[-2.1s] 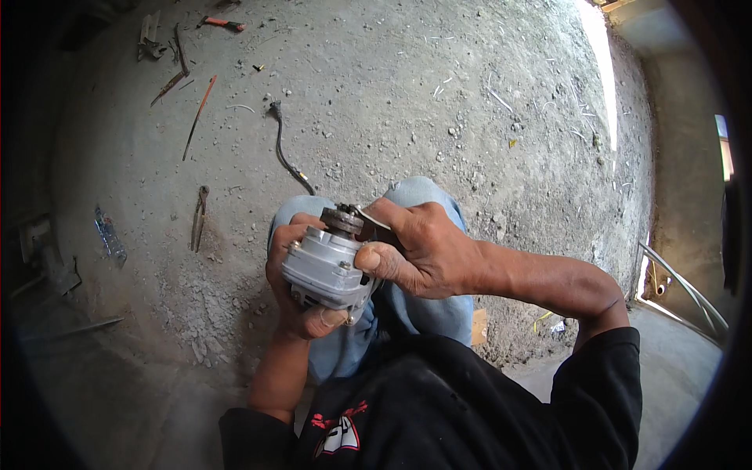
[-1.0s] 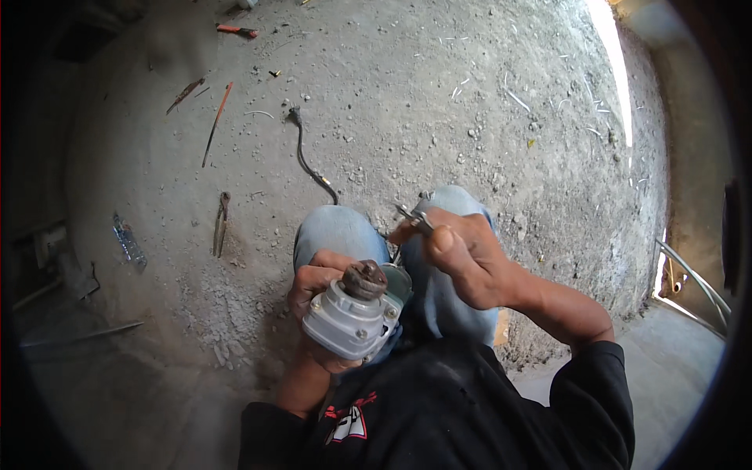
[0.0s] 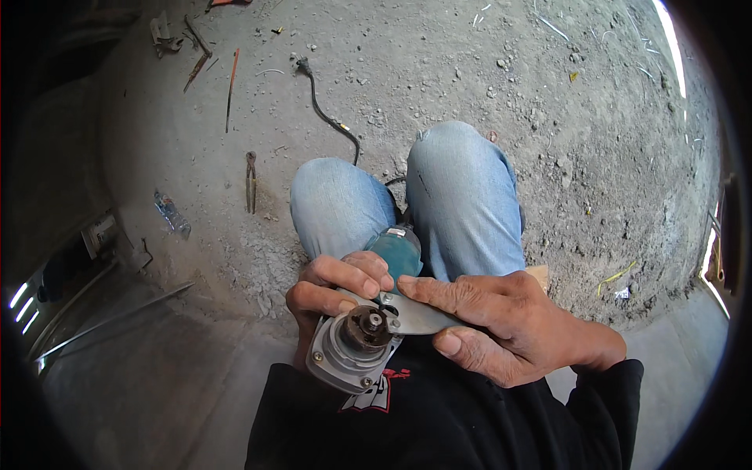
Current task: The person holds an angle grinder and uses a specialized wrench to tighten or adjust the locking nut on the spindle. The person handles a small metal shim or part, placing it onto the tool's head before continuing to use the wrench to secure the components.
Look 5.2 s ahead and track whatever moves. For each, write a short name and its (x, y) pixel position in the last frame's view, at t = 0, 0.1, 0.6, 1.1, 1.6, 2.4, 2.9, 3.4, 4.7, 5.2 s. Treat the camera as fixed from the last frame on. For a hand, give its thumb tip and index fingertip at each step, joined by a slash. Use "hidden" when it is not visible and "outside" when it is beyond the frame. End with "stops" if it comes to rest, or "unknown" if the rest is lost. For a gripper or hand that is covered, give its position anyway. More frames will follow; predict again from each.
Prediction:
teal and silver angle grinder: (367, 317) (367, 319) (388, 327) (404, 327) (389, 313) (371, 309) (363, 316) (364, 322) (385, 311) (413, 323)
flat metal pin wrench: (421, 317) (419, 317) (438, 335) (456, 328) (427, 304) (414, 290) (395, 304) (409, 283) (458, 218) (475, 234)
left hand: (368, 347)/(346, 308) (366, 347)/(345, 310) (405, 337)/(368, 312) (424, 344)/(395, 314) (402, 377)/(369, 294) (378, 378)/(357, 282) (375, 369)/(349, 290) (389, 358)/(324, 322) (421, 372)/(323, 291) (438, 379)/(357, 310)
right hand: (444, 349)/(408, 281) (441, 348)/(411, 283) (460, 365)/(431, 300) (475, 356)/(465, 307) (434, 366)/(446, 295) (407, 360)/(421, 274) (398, 369)/(383, 271) (410, 355)/(399, 256) (448, 358)/(444, 231) (460, 348)/(458, 244)

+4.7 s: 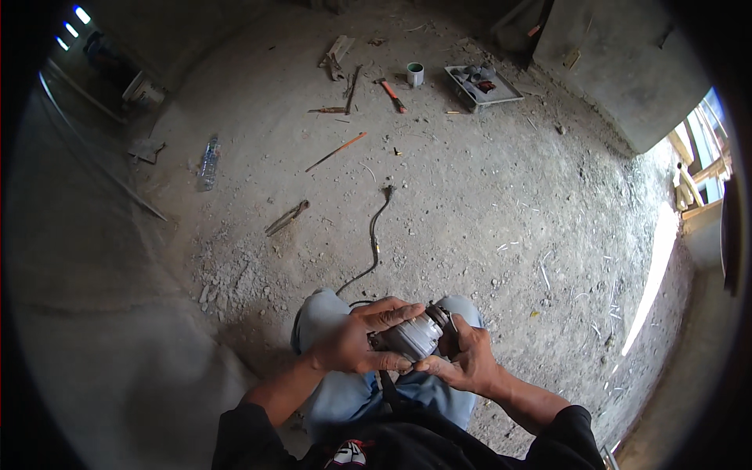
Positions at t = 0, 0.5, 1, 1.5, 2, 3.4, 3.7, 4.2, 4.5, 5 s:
teal and silver angle grinder: (408, 336) (410, 349) (427, 342) (438, 352) (430, 354) (410, 369) stops
flat metal pin wrench: (449, 322) (449, 332) (459, 338) (466, 350) (458, 351) (429, 377) (424, 378) (427, 372) stops
left hand: (404, 369)/(422, 308) (405, 380)/(421, 321) (412, 367)/(442, 322) (424, 369)/(452, 333) (406, 372)/(446, 353) (387, 390)/(402, 392) (384, 389)/(399, 391) (390, 387)/(404, 387) stops
right hand: (415, 371)/(435, 328) (416, 376)/(435, 337) (421, 364)/(446, 337) (432, 373)/(460, 346) (428, 382)/(453, 356) (435, 386)/(424, 361) (428, 388)/(420, 362) (431, 381)/(428, 352) (428, 384)/(422, 358) (430, 377)/(420, 353)

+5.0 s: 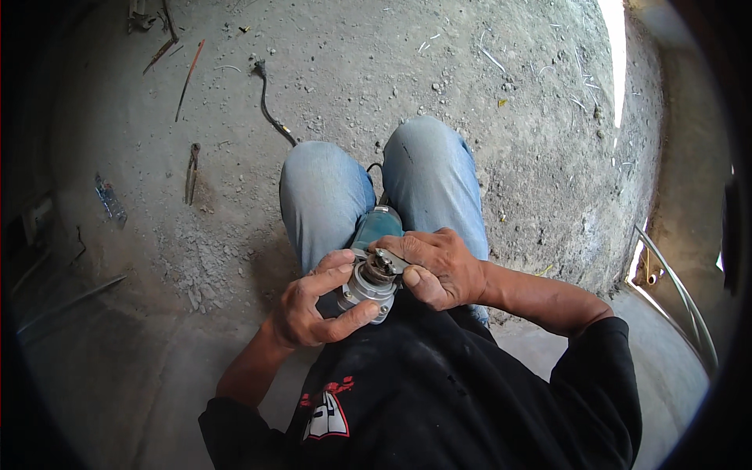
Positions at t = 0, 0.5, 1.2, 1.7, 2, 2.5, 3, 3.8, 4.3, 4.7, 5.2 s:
teal and silver angle grinder: (374, 268) (374, 264) (399, 262) (424, 246) (429, 236) (424, 242) (420, 249) stops
flat metal pin wrench: (397, 262) (398, 259) (454, 275) (479, 251) (479, 237) (526, 265) (521, 253) (515, 259) (508, 262) (508, 265) (502, 265)
left hand: (368, 301)/(378, 308) (367, 307)/(374, 314) (397, 309)/(414, 314) (431, 289)/(454, 289) (436, 278)/(466, 275) (431, 289)/(457, 288) (413, 300)/(437, 300) (419, 294)/(445, 293) (416, 293)/(441, 289) stops
right hand: (407, 271)/(379, 241) (410, 275)/(381, 250) (467, 298)/(459, 272) (511, 272)/(508, 260) (521, 270)/(518, 253) (558, 282)/(532, 265) (554, 268)/(553, 255) (528, 292)/(544, 269) (520, 298)/(536, 278) (518, 309)/(528, 287) (524, 311)/(529, 291)

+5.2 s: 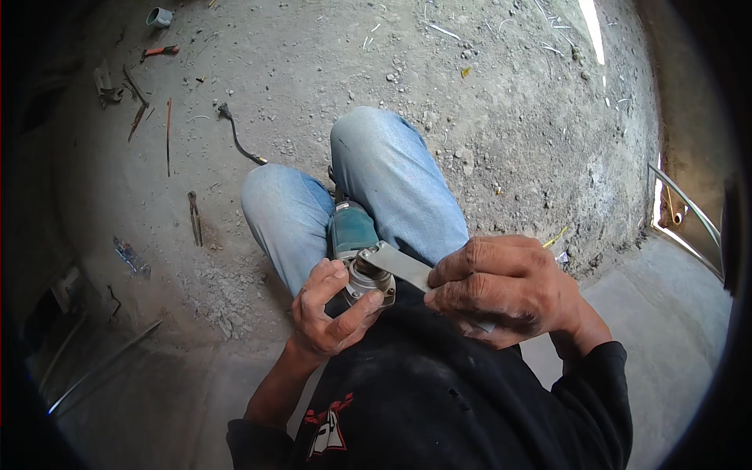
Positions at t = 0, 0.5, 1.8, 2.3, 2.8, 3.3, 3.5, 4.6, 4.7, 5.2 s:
teal and silver angle grinder: (360, 255) (361, 254) (387, 251) (390, 242) (386, 234) (375, 247) (357, 254) (368, 278) (368, 279) (357, 282)
flat metal pin wrench: (412, 271) (423, 256) (407, 270) (417, 250) (394, 226) (377, 235) (373, 230) (398, 273) (395, 275) (371, 275)
left hand: (374, 297)/(378, 295) (377, 300)/(381, 296) (405, 269)/(363, 215) (407, 264)/(376, 218) (406, 259)/(373, 213) (395, 273)/(364, 233) (391, 277)/(352, 237) (395, 312)/(367, 270) (394, 313)/(364, 270) (384, 312)/(347, 273)
right hand: (455, 315)/(442, 298) (472, 292)/(454, 276) (451, 303)/(451, 278) (457, 277)/(430, 240) (392, 236)/(397, 216) (393, 252)/(383, 238) (376, 248)/(387, 228) (407, 287)/(398, 253) (403, 285)/(391, 252) (384, 281)/(359, 254)

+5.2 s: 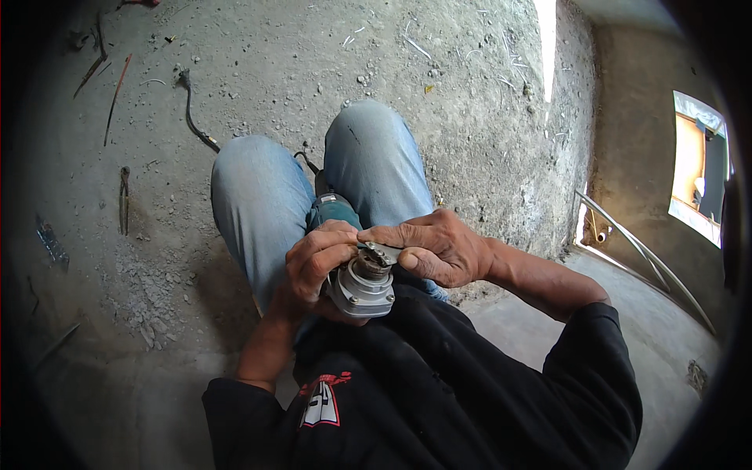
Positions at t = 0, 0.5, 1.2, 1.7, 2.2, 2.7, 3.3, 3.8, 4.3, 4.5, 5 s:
teal and silver angle grinder: (356, 266) (352, 267) (348, 252) (354, 260) (348, 268) (348, 273) (346, 265) (344, 268) (356, 259) (354, 258) (344, 259)
flat metal pin wrench: (385, 253) (378, 251) (371, 219) (382, 230) (375, 243) (380, 256) (374, 240) (375, 243) (405, 238) (407, 240) (380, 242)
left hand: (381, 300)/(353, 251) (376, 313)/(343, 254) (373, 289)/(342, 225) (377, 299)/(351, 235) (371, 316)/(341, 245) (367, 271)/(342, 250) (364, 263)/(339, 242) (362, 267)/(336, 245) (373, 270)/(352, 239) (371, 271)/(350, 237) (362, 259)/(339, 233)
right hand: (403, 258)/(369, 231) (394, 260)/(352, 232) (391, 228)/(346, 209) (399, 240)/(370, 216) (391, 253)/(349, 226) (388, 269)/(351, 235) (387, 250)/(347, 220) (390, 257)/(354, 220) (421, 252)/(394, 229) (427, 262)/(401, 236) (390, 255)/(365, 225)

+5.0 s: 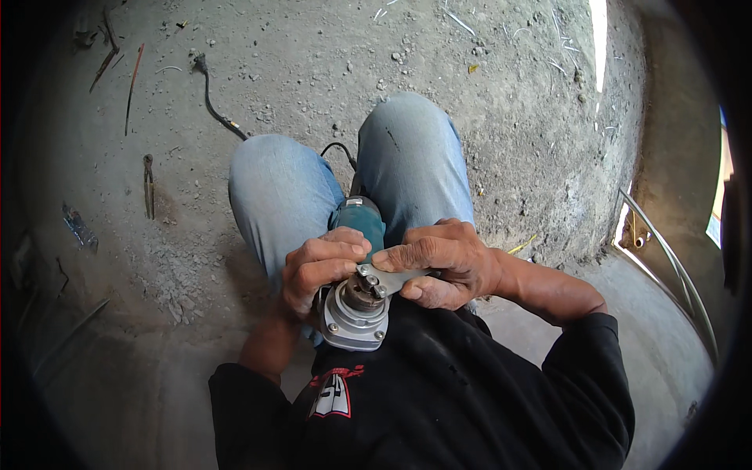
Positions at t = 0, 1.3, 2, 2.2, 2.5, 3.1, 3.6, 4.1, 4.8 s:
teal and silver angle grinder: (355, 289) (359, 290) (368, 291) (356, 287) (358, 288) (366, 293) (371, 288) (376, 287) (387, 275)
flat metal pin wrench: (394, 280) (390, 269) (401, 270) (378, 260) (414, 247) (399, 254) (423, 250) (435, 275) (448, 294)
left hand: (376, 287)/(349, 263) (378, 285)/(347, 265) (387, 290)/(360, 263) (382, 312)/(347, 262) (382, 310)/(349, 268) (377, 328)/(357, 265) (392, 322)/(372, 274) (393, 315)/(377, 284) (400, 314)/(387, 276)
right hand: (402, 295)/(378, 258) (398, 281)/(370, 255) (418, 284)/(390, 256) (396, 277)/(366, 252) (432, 275)/(390, 230) (393, 311)/(376, 280) (409, 311)/(385, 271) (435, 320)/(410, 283) (464, 319)/(455, 273)

